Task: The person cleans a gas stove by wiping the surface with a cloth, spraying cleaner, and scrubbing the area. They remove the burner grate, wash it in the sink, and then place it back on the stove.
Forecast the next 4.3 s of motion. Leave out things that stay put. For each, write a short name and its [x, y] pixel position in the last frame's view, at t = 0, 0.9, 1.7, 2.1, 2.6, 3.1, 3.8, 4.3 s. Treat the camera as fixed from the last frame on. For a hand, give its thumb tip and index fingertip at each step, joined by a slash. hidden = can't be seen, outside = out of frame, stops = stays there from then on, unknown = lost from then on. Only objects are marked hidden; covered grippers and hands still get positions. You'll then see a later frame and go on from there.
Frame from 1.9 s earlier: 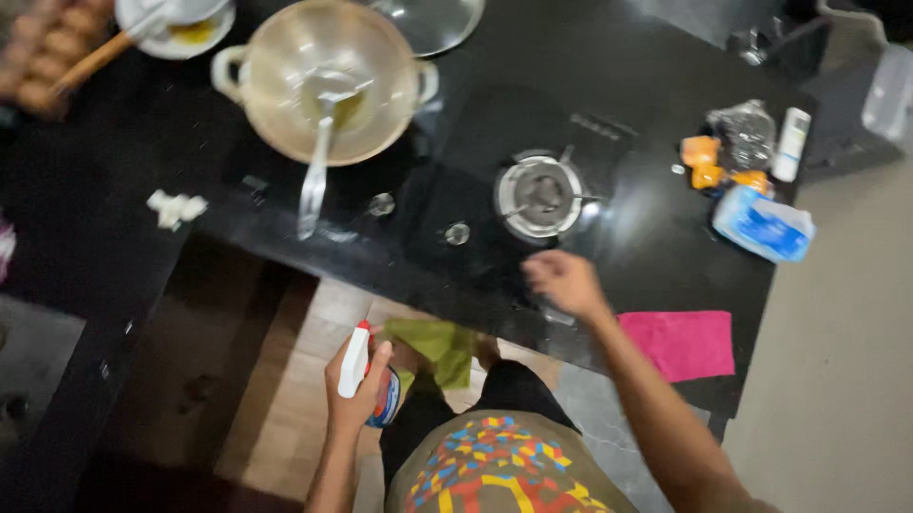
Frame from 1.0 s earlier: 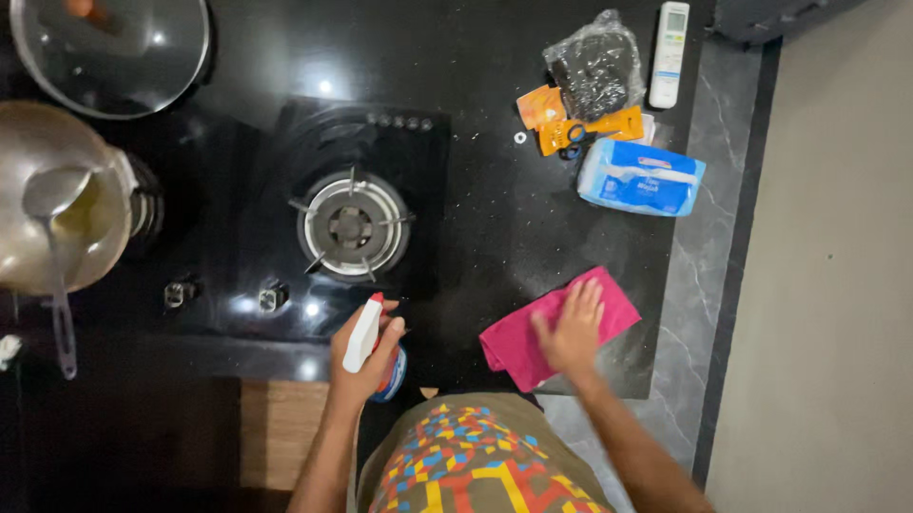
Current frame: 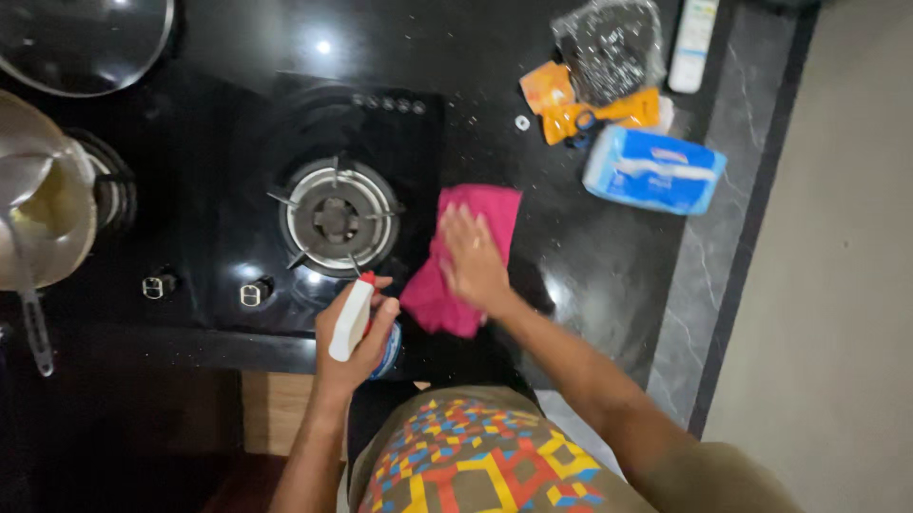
blue spray bottle with white trigger head: [365, 331] [353, 372] [370, 385] [382, 341] [393, 281] [363, 311] [380, 79] [271, 105]
pink cleaning cloth: [462, 259] [495, 361] [475, 236] [474, 295] [486, 242] [476, 233] stops
left hand: [393, 302]/[385, 280] [381, 353]/[376, 331] [391, 355]/[386, 334] [403, 314]/[397, 295] [412, 252]/[406, 235] [382, 277]/[376, 261] outside/[396, 23] [260, 11]/[256, 45]
right hand: [442, 262]/[444, 217] [478, 375]/[477, 338] [443, 236]/[450, 188] [458, 302]/[453, 256] [463, 243]/[466, 196] [455, 238]/[457, 189] [453, 240]/[457, 190] [462, 234]/[465, 184]

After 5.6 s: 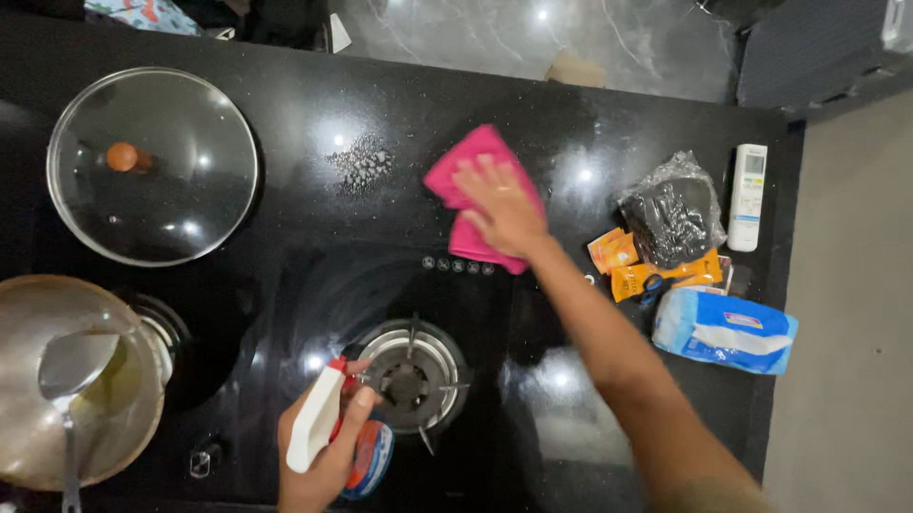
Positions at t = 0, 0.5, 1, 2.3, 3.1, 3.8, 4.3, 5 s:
blue spray bottle with white trigger head: [347, 435] [339, 397] [312, 418] [318, 411] [365, 380] [338, 428] [305, 444] outside
pink cleaning cloth: [485, 197] [442, 191] [372, 181] [533, 130] [512, 211] [478, 216] [389, 238] [537, 307]
left hand: [367, 394]/[362, 366] [361, 360]/[356, 331] [334, 383]/[329, 353] [339, 369]/[336, 340] [384, 345]/[382, 318] [359, 391]/[357, 361] [321, 402]/[320, 375] [364, 466]/[361, 431]
right hand: [465, 219]/[456, 177] [424, 212]/[417, 167] [350, 202]/[349, 154] [513, 116]/[536, 77] [495, 216]/[510, 172] [457, 237]/[452, 194] [371, 260]/[353, 227] [522, 316]/[531, 281]

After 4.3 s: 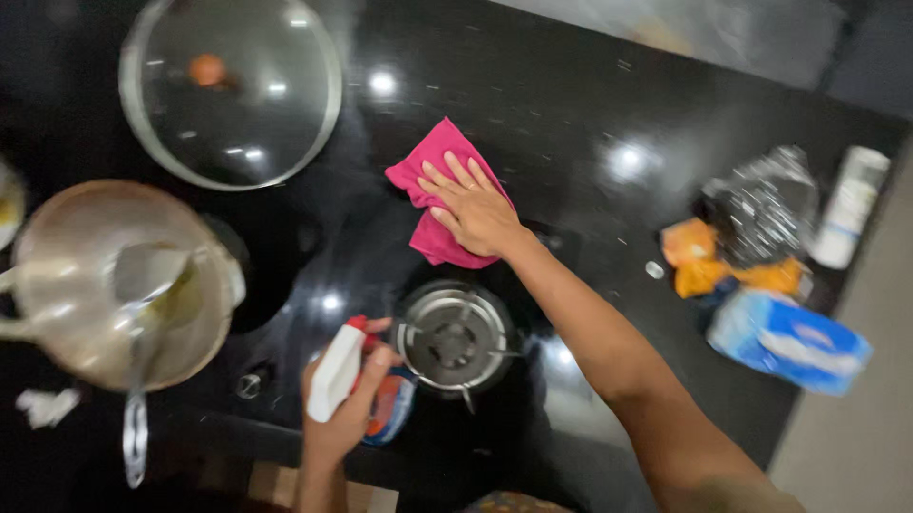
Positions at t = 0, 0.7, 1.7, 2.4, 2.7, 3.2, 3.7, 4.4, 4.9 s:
blue spray bottle with white trigger head: [364, 389] [398, 462] [479, 501] outside [426, 503] [372, 477] [370, 492] outside outside
pink cleaning cloth: [451, 194] [591, 286] [569, 317] [509, 269] [522, 251] [509, 249] [384, 224] [562, 343] [507, 432]
left hand: [382, 351]/[381, 324] [425, 419]/[423, 385] [494, 443]/[481, 409] [456, 473]/[449, 446] [440, 460]/[432, 432] [391, 430]/[388, 401] [387, 446]/[382, 417] [475, 469]/[469, 456] [442, 509]/[428, 486]
right hand: [430, 214]/[416, 178] [575, 292]/[589, 258] [563, 318]/[574, 281] [504, 291]/[479, 260] [512, 267]/[487, 234] [521, 278]/[473, 256] [389, 252]/[352, 230] [549, 364]/[537, 327] [480, 448]/[484, 411]

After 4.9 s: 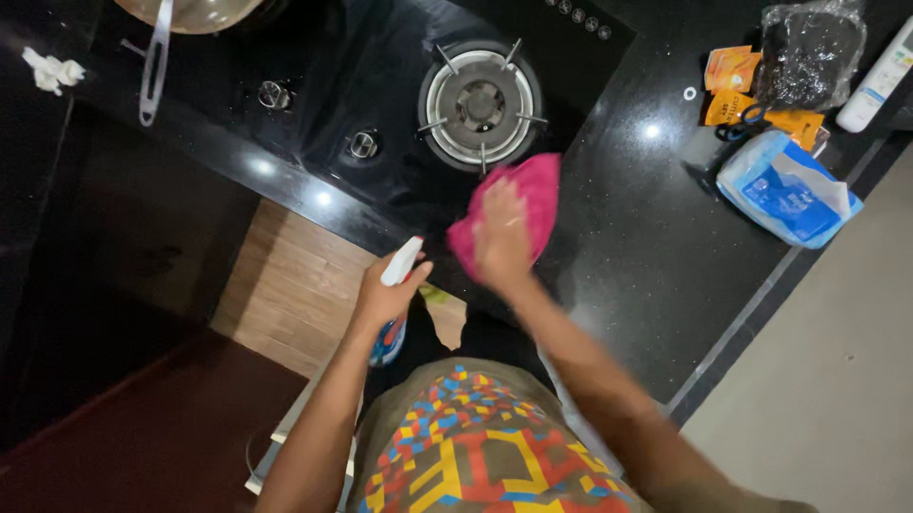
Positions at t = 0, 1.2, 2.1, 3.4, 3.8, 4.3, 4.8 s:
blue spray bottle with white trigger head: [394, 306] [301, 303] [339, 184] [207, 206] [203, 198] [218, 204] [235, 221]
pink cleaning cloth: [506, 217] [440, 231] [491, 233] outside outside [411, 64] [475, 32]
left hand: [427, 265]/[418, 247] [340, 272]/[342, 258] [373, 124]/[372, 132] [250, 177]/[260, 171] [244, 174]/[255, 163] [263, 177]/[272, 166] [277, 197]/[285, 180]
right hand: [475, 228]/[491, 190] [422, 235]/[429, 200] [473, 239]/[481, 212] outside outside [392, 41]/[426, 15] [466, 27]/[491, 20]

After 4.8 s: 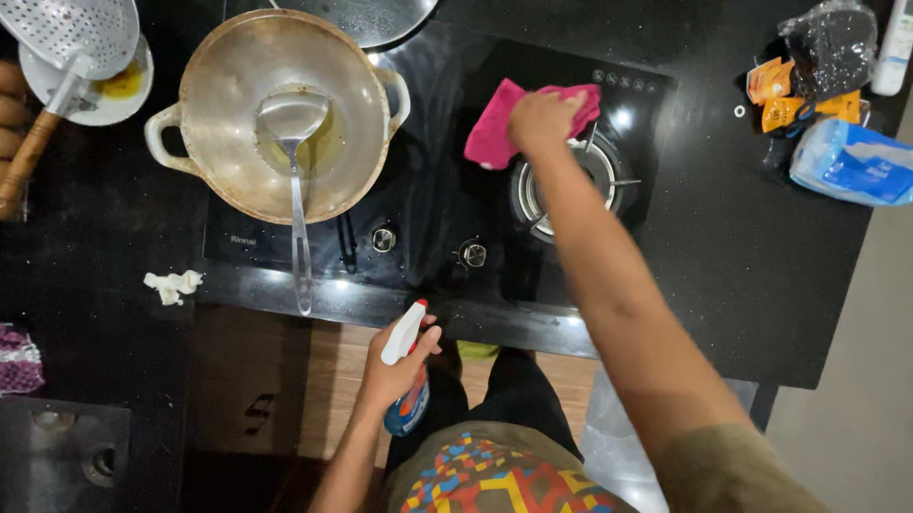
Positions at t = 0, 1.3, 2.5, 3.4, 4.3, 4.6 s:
blue spray bottle with white trigger head: [405, 370] [478, 406] [421, 438] [413, 435] [414, 441] [423, 436]
pink cleaning cloth: [529, 121] [512, 272] [528, 298] [518, 269] [502, 310] [630, 301]
left hand: [436, 335]/[430, 315] [497, 368]/[488, 354] [442, 408]/[435, 392] [437, 410]/[432, 394] [439, 418]/[433, 402] [453, 410]/[447, 393]
right hand: [523, 120]/[538, 105] [507, 282]/[493, 251] [505, 297]/[503, 267] [505, 264]/[506, 235] [488, 316]/[475, 287] [587, 294]/[598, 265]

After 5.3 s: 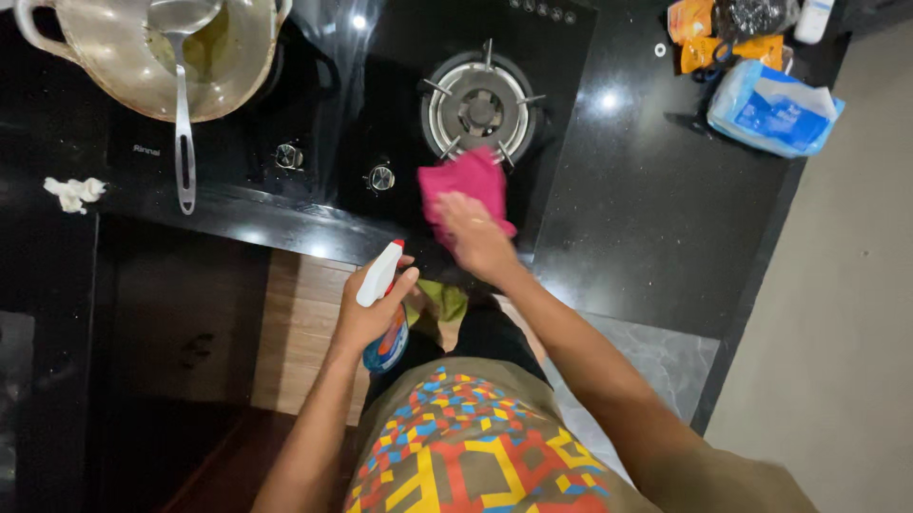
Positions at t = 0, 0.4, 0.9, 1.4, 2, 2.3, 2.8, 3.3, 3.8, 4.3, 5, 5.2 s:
blue spray bottle with white trigger head: [382, 309] [397, 305] [567, 249] [598, 228] [591, 218] [591, 218] [591, 218] [591, 218] [591, 218] [591, 218] hidden hidden
pink cleaning cloth: [465, 197] [568, 163] [653, 203] [662, 210] [660, 220] [660, 220] [660, 220] [660, 220] [660, 220] hidden hidden hidden
black round burner grate: [481, 110] [481, 110] [481, 110] [481, 110] [481, 110] [486, 110] [482, 84] [381, 93] [165, 243] outside outside outside
left hand: [414, 274]/[410, 261] [424, 265]/[417, 253] [615, 235]/[605, 209] [653, 234]/[640, 202] [460, 158]/[444, 140] [454, 155]/[450, 148] [423, 101]/[417, 102] [302, 148]/[324, 157] [166, 301]/[186, 311] outside outside outside
right hand: [457, 237]/[442, 203] [544, 183]/[549, 148] [639, 223]/[638, 193] [643, 225]/[648, 193] [564, 114]/[559, 85] [544, 107]/[541, 99] [533, 30]/[535, 22] outside/[414, 6] outside/[37, 162] outside outside outside

